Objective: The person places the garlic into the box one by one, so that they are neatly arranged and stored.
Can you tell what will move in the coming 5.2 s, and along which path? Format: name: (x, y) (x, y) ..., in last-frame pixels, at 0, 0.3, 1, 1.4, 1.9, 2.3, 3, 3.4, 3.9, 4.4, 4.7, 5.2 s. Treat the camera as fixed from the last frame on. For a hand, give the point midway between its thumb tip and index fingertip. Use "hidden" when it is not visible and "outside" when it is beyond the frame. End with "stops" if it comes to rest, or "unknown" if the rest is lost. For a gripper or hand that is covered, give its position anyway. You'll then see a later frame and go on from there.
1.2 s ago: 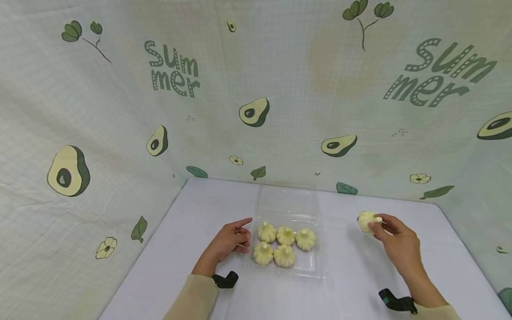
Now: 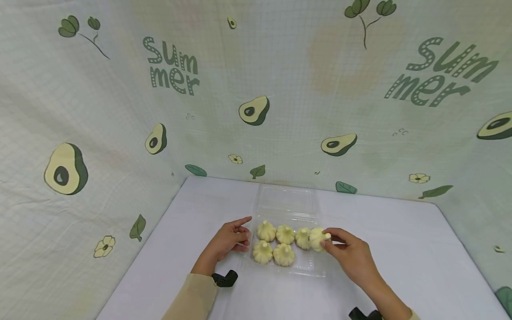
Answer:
white garlic bulb: (318, 239) (309, 248) (305, 255) stops
right hand: (325, 240) (314, 250) (310, 259) (309, 261) (308, 259) (311, 245) (326, 232) (323, 230) (322, 227) (323, 228) (323, 230) (324, 234)

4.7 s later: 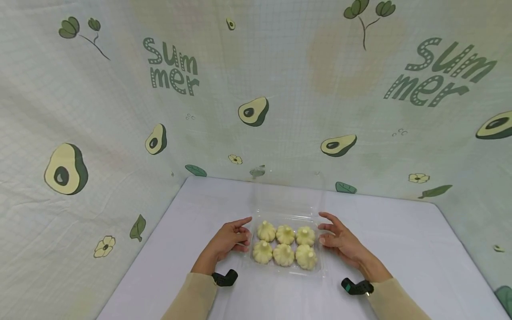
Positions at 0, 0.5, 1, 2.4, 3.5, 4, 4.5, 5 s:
left hand: (252, 229) (251, 230) (250, 227) (252, 231) (248, 228) (246, 239) (248, 265) (247, 264)
right hand: (323, 230) (324, 234) (325, 235) (327, 254) (323, 277) (321, 276) stops

